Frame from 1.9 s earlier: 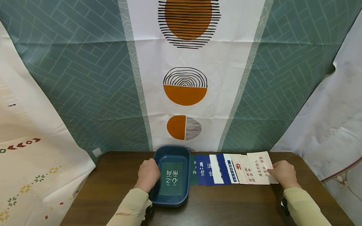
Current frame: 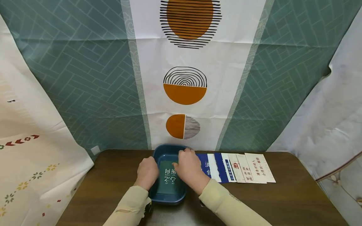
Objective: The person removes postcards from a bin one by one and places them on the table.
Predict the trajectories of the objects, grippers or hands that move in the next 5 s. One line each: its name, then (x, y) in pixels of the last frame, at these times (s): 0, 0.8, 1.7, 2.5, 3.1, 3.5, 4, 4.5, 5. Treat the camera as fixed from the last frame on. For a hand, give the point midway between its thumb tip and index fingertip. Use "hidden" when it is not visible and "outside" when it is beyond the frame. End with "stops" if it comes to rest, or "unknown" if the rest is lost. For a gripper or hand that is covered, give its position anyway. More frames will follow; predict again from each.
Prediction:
green postcard with large white characters: (169, 177) (167, 176) (166, 176) (167, 176) (168, 175) (167, 173) (179, 160) (209, 151) (233, 152)
right hand: (175, 160) (165, 177) (167, 182) (170, 176) (170, 172) (169, 171) (184, 158) (214, 149) (239, 151)

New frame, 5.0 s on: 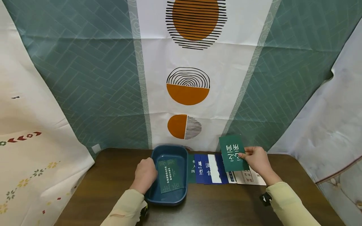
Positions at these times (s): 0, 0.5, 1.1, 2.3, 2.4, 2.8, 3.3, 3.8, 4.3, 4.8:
green postcard with large white characters: (234, 153) (260, 155) (266, 166) (263, 169) (261, 169) (265, 170) stops
right hand: (240, 152) (268, 155) (275, 166) (269, 168) (262, 164) (220, 150) (178, 157) (164, 170) (165, 174) (166, 174)

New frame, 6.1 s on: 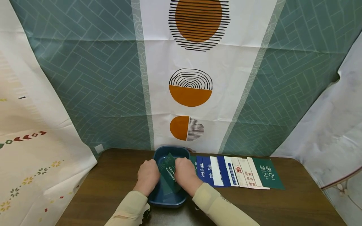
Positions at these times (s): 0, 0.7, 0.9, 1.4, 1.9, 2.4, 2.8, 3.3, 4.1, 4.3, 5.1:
green patterned postcard with small text: (171, 173) (176, 168) (182, 163) (197, 157) (214, 153) (240, 154) (262, 162) (276, 169) (274, 173) stops
right hand: (174, 171) (180, 162) (186, 160) (202, 151) (221, 149) (247, 151) (272, 162) (285, 169) (283, 172) (282, 173) unknown

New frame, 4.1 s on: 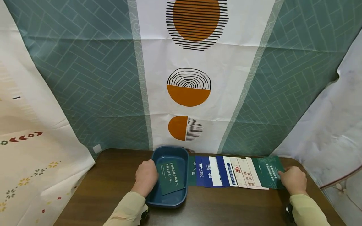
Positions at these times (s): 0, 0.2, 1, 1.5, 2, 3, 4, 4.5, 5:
green postcard with two lines of white text: (171, 176) (171, 176) (171, 176) (171, 176) (171, 176) (169, 173) (170, 175) (173, 171) (187, 161)

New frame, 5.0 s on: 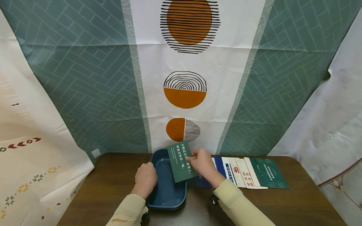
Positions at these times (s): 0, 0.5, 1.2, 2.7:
green postcard with two lines of white text: (183, 161) (217, 156) (263, 161) (274, 172)
right hand: (186, 160) (222, 152) (272, 158) (280, 170)

